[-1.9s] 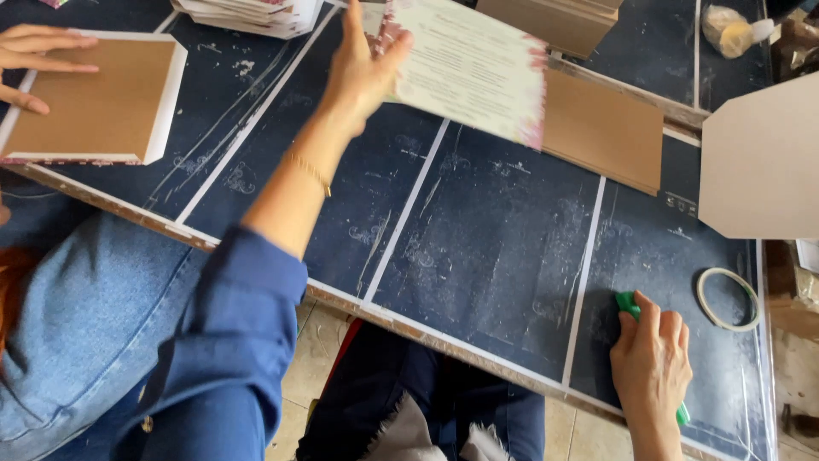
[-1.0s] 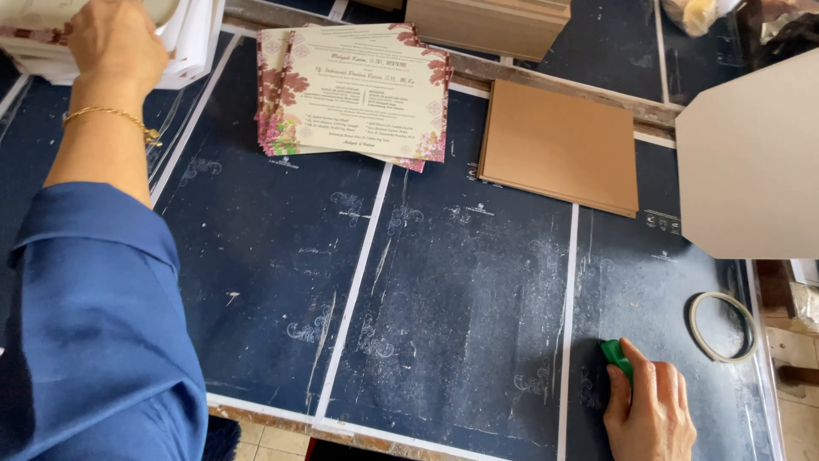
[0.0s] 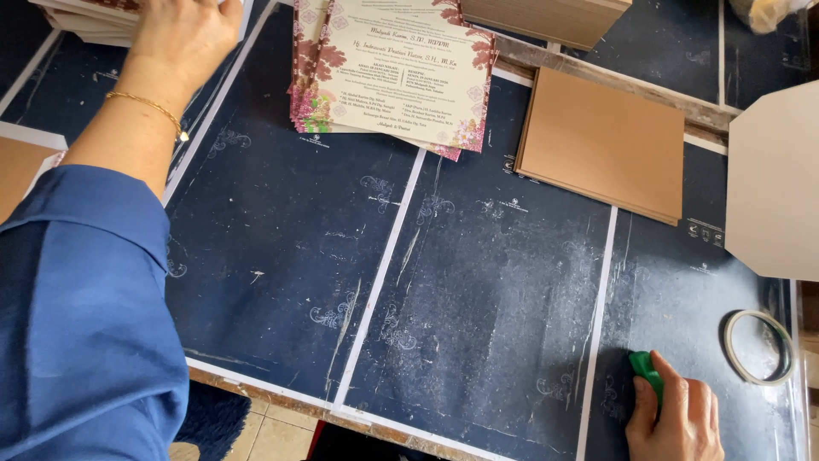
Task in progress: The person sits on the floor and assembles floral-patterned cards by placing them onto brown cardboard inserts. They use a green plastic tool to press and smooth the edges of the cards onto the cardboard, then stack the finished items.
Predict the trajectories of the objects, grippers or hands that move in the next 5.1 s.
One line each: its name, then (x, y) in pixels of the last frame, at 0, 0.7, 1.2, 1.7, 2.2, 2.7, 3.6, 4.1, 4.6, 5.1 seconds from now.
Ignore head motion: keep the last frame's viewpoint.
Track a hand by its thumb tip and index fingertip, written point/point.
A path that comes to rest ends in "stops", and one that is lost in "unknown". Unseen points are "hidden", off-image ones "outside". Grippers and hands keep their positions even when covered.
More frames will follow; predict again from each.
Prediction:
green plastic folding tool: (662, 401) (658, 394) (671, 428) (574, 437) (406, 395) (506, 419) outside outside outside (682, 363)
stack of floral cards with unfolded flaps: hidden outside (245, 219) (267, 234) (283, 311) (387, 363) (679, 199) (684, 284) stops
floral card on cardboard: hidden hidden hidden hidden hidden hidden hidden hidden (720, 348) (565, 378)
right hand: (645, 374)/(655, 355) (643, 373)/(654, 354) (638, 378)/(651, 354) (552, 409)/(556, 376) (362, 399)/(378, 359) (475, 402)/(484, 370) (704, 414)/(729, 412) (712, 423)/(741, 409) (742, 447)/(744, 418) (646, 335)/(650, 348)

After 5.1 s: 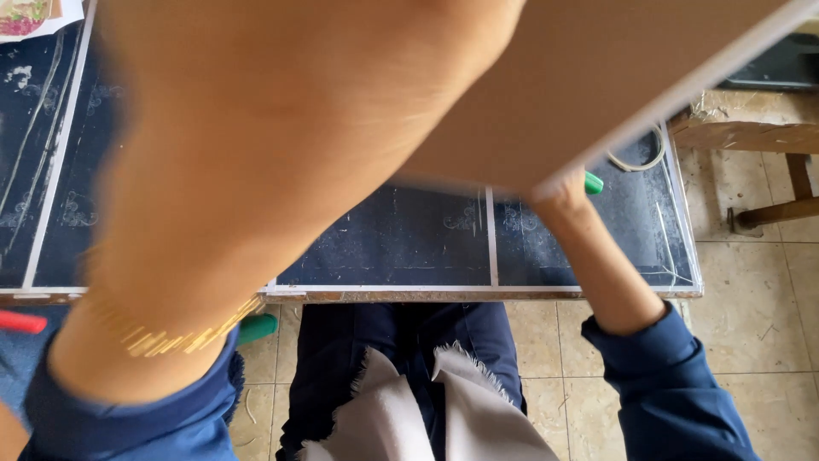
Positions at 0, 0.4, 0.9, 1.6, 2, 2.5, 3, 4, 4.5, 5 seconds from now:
green plastic folding tool: (569, 177) (578, 218) (554, 274) (490, 235) (472, 252) (415, 291) (439, 330) (515, 265) (521, 244) (527, 231)
floral card on cardboard: (429, 184) (360, 234) (365, 195) (357, 180) (350, 185) (347, 185) (370, 208) (399, 188) (396, 192) (388, 192)
right hand: (539, 166)/(541, 173) (555, 193)/(553, 172) (528, 249)/(529, 230) (463, 222)/(462, 196) (444, 246)/(436, 220) (406, 269)/(395, 244) (397, 328)/(410, 284) (498, 236)/(502, 214) (488, 230)/(491, 205) (489, 219)/(494, 194)

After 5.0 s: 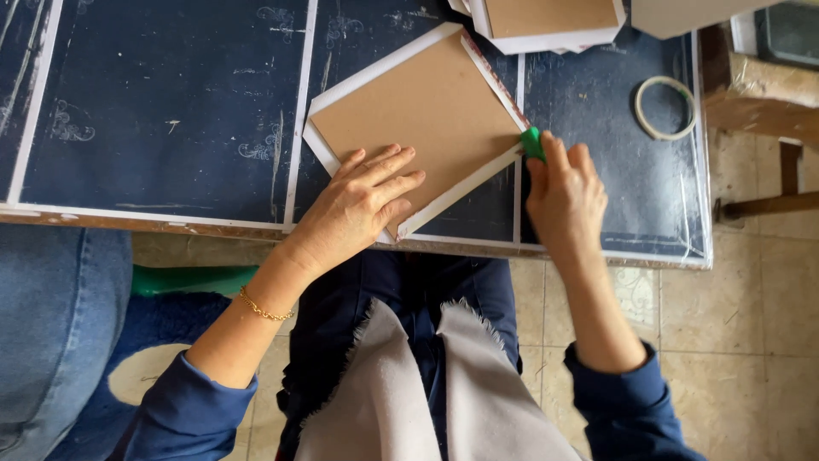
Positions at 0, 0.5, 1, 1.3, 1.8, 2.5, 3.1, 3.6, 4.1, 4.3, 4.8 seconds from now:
green plastic folding tool: (557, 183) (497, 279) (552, 254) (554, 205) (560, 175) (540, 198) (561, 286) (605, 239) (567, 236) (609, 192) (545, 230)
floral card on cardboard: (417, 131) (426, 154) (427, 180) (423, 168) (416, 122) (420, 116) (466, 185) (470, 194) (470, 150) stops
left hand: (411, 204)/(424, 178) (389, 179)/(380, 148) (452, 268)/(455, 255) (483, 268)/(488, 198) (497, 184)/(486, 119) (445, 185)/(460, 159) (417, 207)/(396, 167) (464, 284)/(465, 238) (513, 211)/(504, 143) (511, 213)/(504, 141) (448, 241)/(455, 186)
right hand: (518, 169)/(528, 142) (441, 286)/(460, 238) (513, 261)/(524, 241) (522, 225)/(531, 185) (527, 155)/(526, 126) (511, 181)/(517, 146) (525, 266)/(534, 248) (563, 255)/(586, 236) (542, 207)/(551, 199) (570, 173)/(580, 141) (519, 214)/(522, 181)

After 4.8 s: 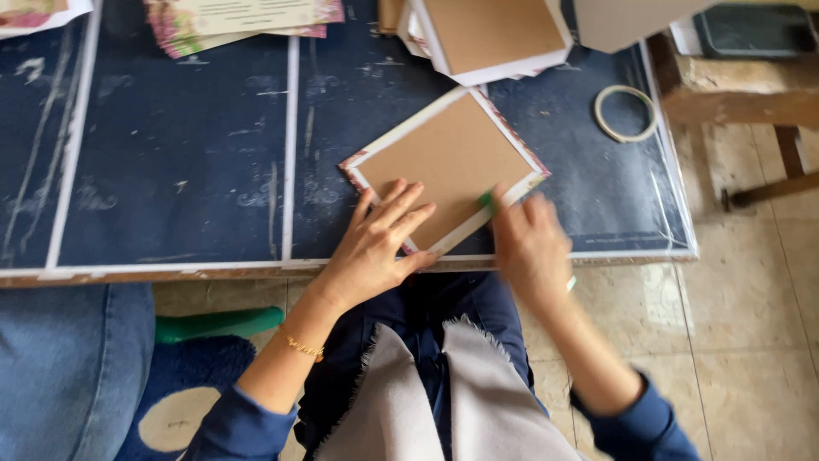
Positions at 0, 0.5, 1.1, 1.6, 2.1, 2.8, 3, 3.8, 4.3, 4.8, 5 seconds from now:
green plastic folding tool: (525, 239) (469, 286) (440, 308) (524, 258) (480, 145) (595, 202) (596, 204) (591, 198) (594, 198) (597, 196) (605, 198)
floral card on cardboard: (444, 173) (446, 179) (440, 174) (423, 214) (411, 217) (426, 206) (385, 198) (258, 99) outside outside outside
floral card on cardboard: (496, 28) (496, 28) (496, 28) (496, 28) (496, 28) (496, 28) (496, 28) (496, 28) (496, 28) outside (528, 94)
left hand: (435, 260)/(435, 209) (391, 230)/(427, 211) (379, 202)/(350, 147) (407, 321)/(402, 297) (400, 304)/(398, 296) (392, 280)/(408, 290) (349, 268)/(366, 275) (217, 102)/(151, 58) outside (485, 81)/(491, 80) (466, 190)/(473, 184)
right hand: (500, 227)/(496, 197) (459, 270)/(444, 228) (410, 298)/(395, 271) (499, 270)/(475, 242) (446, 139)/(436, 111) (569, 178)/(575, 151) (568, 179)/(573, 152) (565, 174)/(569, 147) (567, 174)/(570, 147) (566, 173)/(577, 146) (573, 174)/(585, 145)

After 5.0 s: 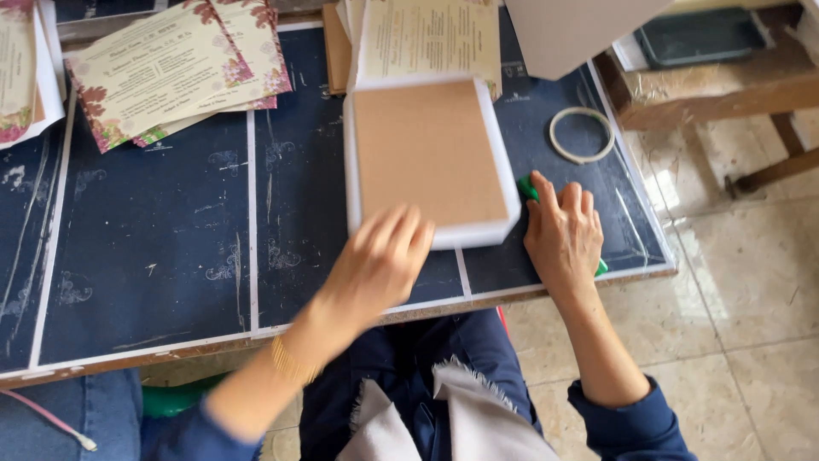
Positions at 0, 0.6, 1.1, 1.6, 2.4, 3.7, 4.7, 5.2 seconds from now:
green plastic folding tool: (563, 225) (561, 228) (518, 287) (518, 258) (509, 262) (568, 227) (449, 296) (408, 344)
floral card on cardboard: (429, 160) (411, 244) (391, 205) (384, 212) (387, 207) (400, 237) (386, 206) (396, 206)
left hand: (414, 240)/(421, 233) (430, 319)/(434, 306) (458, 263)/(440, 246) (423, 292)/(415, 249) (384, 272)/(408, 252) (461, 290)/(445, 227) (405, 288)/(400, 237) (365, 211)/(357, 183)
right hand: (529, 204)/(535, 175) (529, 209)/(534, 182) (499, 262)/(490, 235) (489, 250)/(486, 222) (474, 259)/(470, 230) (529, 247)/(540, 211) (424, 276)/(412, 253) (381, 336)/(358, 310)

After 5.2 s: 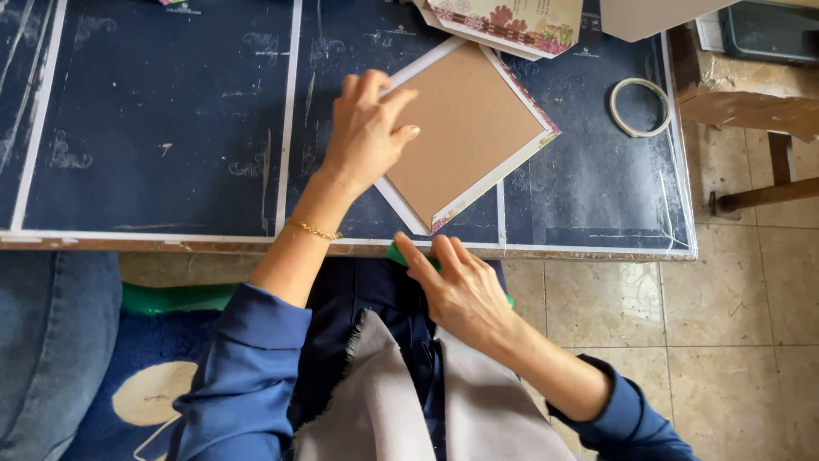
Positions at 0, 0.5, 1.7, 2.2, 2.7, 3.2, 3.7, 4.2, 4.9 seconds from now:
green plastic folding tool: (450, 275) (551, 284) (542, 191) (544, 195) (506, 255) (576, 277) (641, 175) (546, 197) (552, 184)
floral card on cardboard: (454, 134) (457, 195) (437, 121) (438, 115) (445, 122) (461, 205) (447, 139) (444, 137) (442, 132)
left hand: (417, 134)/(417, 100) (457, 269)/(466, 243) (515, 182)/(501, 118) (473, 201)/(472, 156) (402, 101)/(401, 68) (458, 271)/(461, 250) (506, 197)/(495, 133) (500, 186)/(493, 128) (430, 184)/(445, 169)
right hand: (421, 264)/(406, 232) (518, 286)/(518, 257) (520, 174)/(524, 147) (518, 188)/(521, 162) (473, 257)/(483, 210) (551, 274)/(554, 251) (588, 174)/(612, 145) (525, 176)/(526, 148) (521, 174)/(528, 146)

